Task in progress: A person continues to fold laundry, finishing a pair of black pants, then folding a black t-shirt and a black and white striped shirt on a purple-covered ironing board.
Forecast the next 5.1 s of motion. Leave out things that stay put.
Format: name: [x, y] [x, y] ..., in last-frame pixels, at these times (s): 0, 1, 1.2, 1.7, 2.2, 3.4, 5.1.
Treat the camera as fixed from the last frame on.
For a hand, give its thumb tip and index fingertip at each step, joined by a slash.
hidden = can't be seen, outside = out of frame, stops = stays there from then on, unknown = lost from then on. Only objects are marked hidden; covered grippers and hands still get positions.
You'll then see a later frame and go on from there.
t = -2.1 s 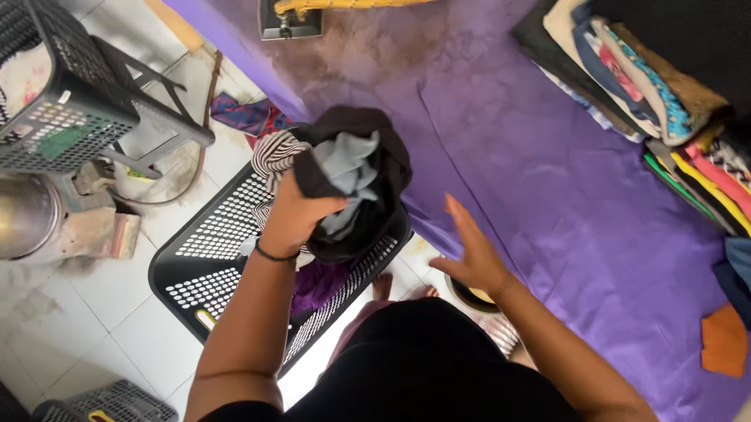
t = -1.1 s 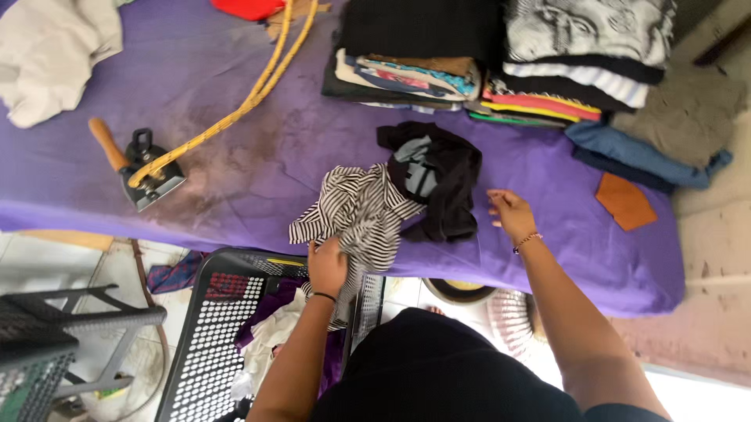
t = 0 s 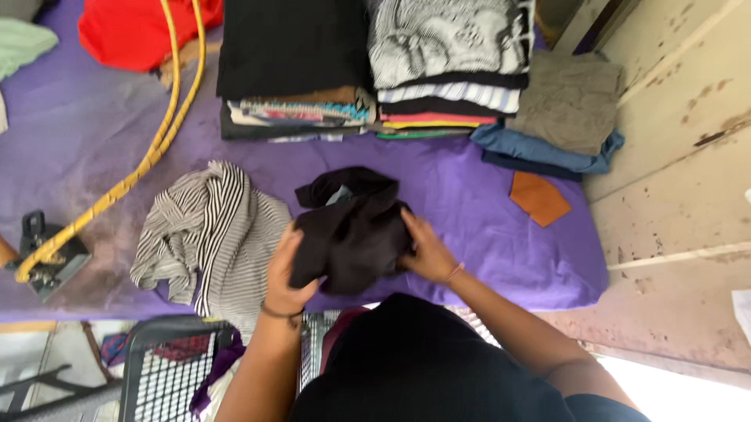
black t-shirt with gray lettered band: [350, 232] [388, 219] [382, 218] [381, 224] [389, 224] [403, 245] [362, 318]
left hand: [327, 278]/[303, 229] [310, 254]/[293, 231] [398, 286]/[397, 246] [335, 240]/[344, 235] [349, 267]/[341, 234] [218, 231]/[217, 217] [111, 285]/[85, 288]
right hand: [401, 261]/[402, 210] [459, 258]/[461, 237] [454, 265]/[455, 235] [434, 266]/[432, 263] [499, 280]/[513, 247] [608, 204]/[591, 208] outside

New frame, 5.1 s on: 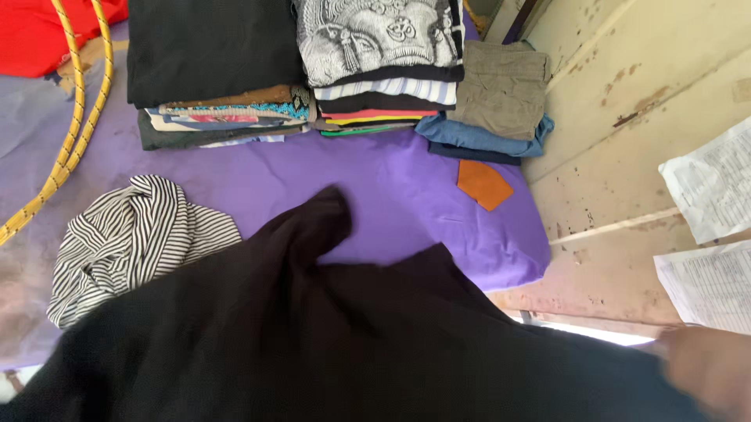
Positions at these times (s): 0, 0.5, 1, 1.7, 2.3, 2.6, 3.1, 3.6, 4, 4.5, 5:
black t-shirt with gray lettered band: [317, 334] [343, 213] [346, 224] [341, 260] [337, 237] [347, 229] [345, 223] [339, 223] [333, 230] [317, 233] [319, 236]
left hand: [10, 338]/outside [49, 127]/[24, 120] [169, 362]/[166, 327] outside/[259, 414] [250, 261]/[255, 255] [282, 162]/[247, 153] [190, 157]/[192, 158] [227, 189]/[212, 185] [204, 236]/[198, 239] [192, 253]/[156, 253] [204, 323]/[201, 332]
right hand: outside [624, 135]/[638, 89] [601, 203]/[588, 221] [482, 319]/[485, 317] [460, 245]/[469, 246] [418, 164]/[430, 161] [453, 139]/[460, 139] [423, 156]/[436, 136] [399, 208]/[403, 181] [417, 201]/[425, 177] [460, 265]/[473, 261]

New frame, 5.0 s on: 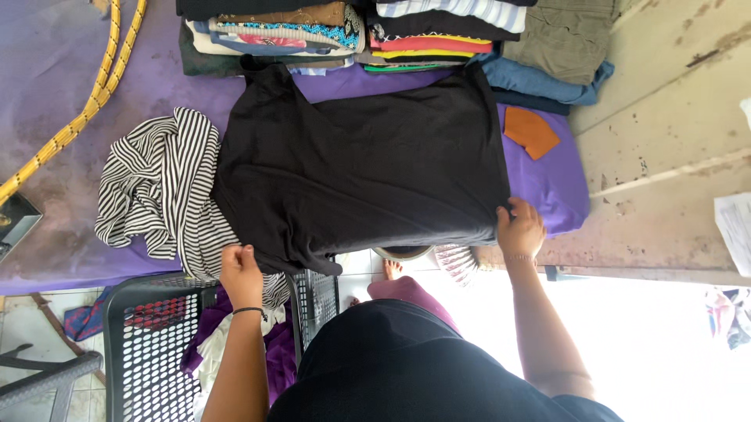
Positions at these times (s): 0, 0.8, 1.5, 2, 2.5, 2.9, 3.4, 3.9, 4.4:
black t-shirt with gray lettered band: [361, 170] [365, 179] [366, 197] [363, 204] [363, 200] [363, 203] [364, 174] stops
left hand: [248, 247]/[245, 255] [283, 277]/[269, 277] [276, 305]/[272, 298] [296, 341]/[302, 336] [276, 337]/[285, 340] [286, 351]/[288, 349] [208, 230]/[221, 214] [245, 250]/[234, 246] [298, 188]/[277, 153]
right hand: [498, 209]/[513, 205] [488, 242]/[512, 229] [513, 267]/[517, 258] [520, 263]/[516, 248] [518, 255]/[519, 238] [504, 275]/[509, 242] [526, 178]/[524, 172] [464, 212]/[471, 187] [446, 215]/[450, 188]

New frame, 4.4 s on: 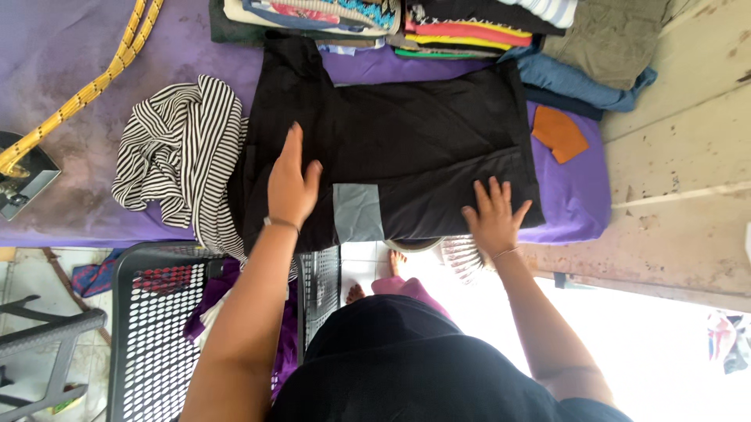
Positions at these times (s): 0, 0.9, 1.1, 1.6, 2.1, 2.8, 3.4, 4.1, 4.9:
black t-shirt with gray lettered band: [385, 158] [385, 158] [385, 158] [389, 153] [381, 183] [385, 182] [378, 189] [412, 168] [409, 169]
left hand: [317, 167]/[300, 129] [285, 124]/[271, 98] [287, 86]/[260, 63] [263, 83]/[270, 72] [257, 216]/[278, 213] [254, 154]/[245, 143] [319, 186]/[301, 155] [355, 163]/[337, 132] [348, 215]/[335, 178]
right hand: [463, 209]/[470, 182] [493, 134]/[493, 112] [488, 86]/[478, 71] [501, 84]/[502, 80] [532, 163]/[528, 153] [521, 136]/[534, 138] [502, 159]/[515, 155] [560, 107]/[569, 94] [555, 142]/[570, 135]

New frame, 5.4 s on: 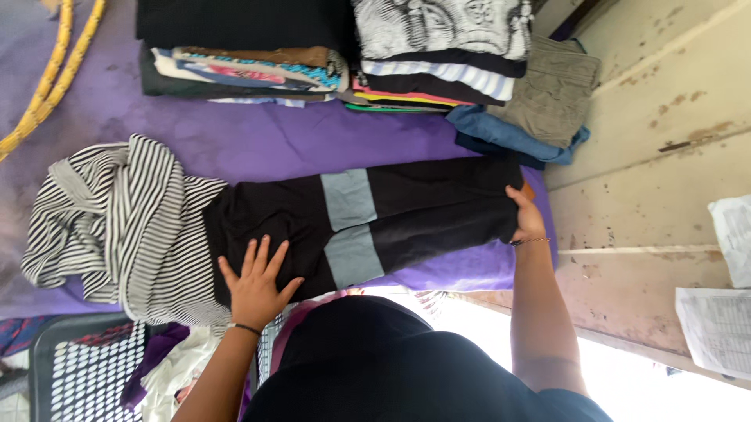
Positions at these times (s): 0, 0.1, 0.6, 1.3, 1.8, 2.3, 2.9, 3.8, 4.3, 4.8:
black t-shirt with gray lettered band: [364, 225] [365, 223] [296, 242] [292, 236] [292, 236] [306, 234] [372, 216] [376, 231] [383, 231] [387, 232]
left hand: [300, 281]/[286, 243] [300, 279]/[284, 241] [234, 242]/[247, 237] [285, 249]/[274, 217] [286, 243]/[259, 207] [270, 240]/[247, 210] [243, 233]/[255, 219] [322, 235]/[301, 203] [360, 220]/[345, 202] [390, 197]/[378, 183]
right hand: [499, 185]/[496, 180] [497, 182]/[493, 175] [263, 305]/[252, 263] [327, 250]/[327, 216] [339, 210]/[350, 175] [369, 212]/[364, 208] [325, 283]/[312, 240] [437, 264]/[440, 254] [412, 243]/[416, 241] [429, 215]/[431, 208]

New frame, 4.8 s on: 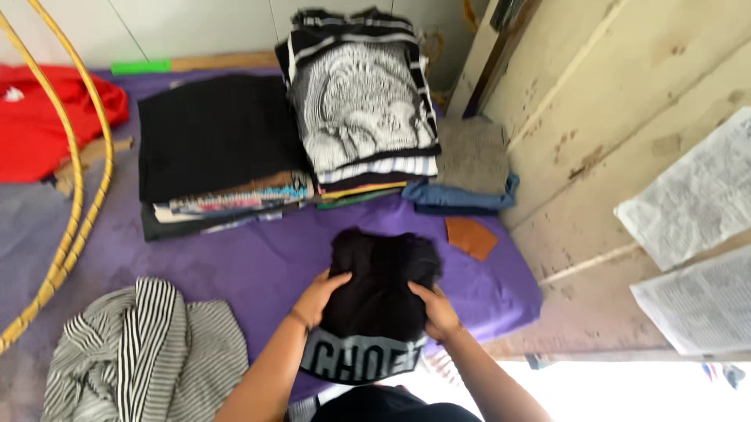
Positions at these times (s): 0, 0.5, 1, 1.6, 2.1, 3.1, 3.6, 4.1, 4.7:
black t-shirt with gray lettered band: [373, 307] [387, 151] [370, 111] [370, 111] [370, 111] [370, 111] [370, 111] hidden hidden
black and white striped shirt: [147, 352] [147, 352] [147, 352] [164, 372] [166, 377] [267, 357] [307, 344] [329, 330] [325, 327]
left hand: [364, 275]/[354, 266] [324, 102]/[319, 91] [282, 143]/[271, 125] [192, 382]/[140, 371] [159, 403]/[154, 401] [185, 384]/[185, 378] outside [304, 332]/[292, 310] [140, 292]/[135, 294]
right hand: [406, 282]/[408, 276] [457, 100]/[442, 110] [445, 104]/[460, 78] [411, 324]/[406, 303] [412, 327]/[406, 306] [346, 346]/[339, 330] [450, 219]/[446, 220] [389, 350]/[392, 335] [501, 249]/[507, 246]

